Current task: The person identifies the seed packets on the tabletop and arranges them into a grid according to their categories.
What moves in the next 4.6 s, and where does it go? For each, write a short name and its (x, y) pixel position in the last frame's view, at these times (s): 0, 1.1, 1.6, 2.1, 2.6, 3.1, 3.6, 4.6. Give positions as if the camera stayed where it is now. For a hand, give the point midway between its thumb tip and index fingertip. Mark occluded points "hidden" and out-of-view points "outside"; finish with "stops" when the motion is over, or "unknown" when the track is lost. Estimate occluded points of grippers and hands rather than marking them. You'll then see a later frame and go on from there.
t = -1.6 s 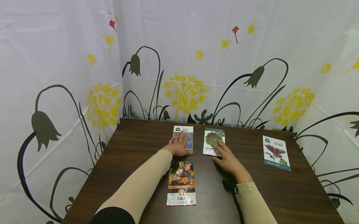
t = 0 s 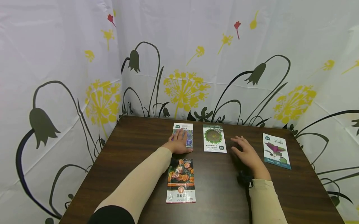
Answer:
white and teal seed packet with purple leaves: (277, 151) (277, 151) (274, 151) (269, 153) (264, 154) (262, 154) (258, 153) (250, 165)
right hand: (223, 143) (256, 144) (256, 150) (253, 151) (249, 151) (247, 151) (242, 151) (236, 161)

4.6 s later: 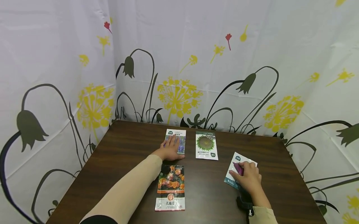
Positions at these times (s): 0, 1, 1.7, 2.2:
white and teal seed packet with purple leaves: (241, 172) (231, 179) (216, 185) (205, 191)
right hand: (227, 167) (219, 173) (205, 182) (193, 186)

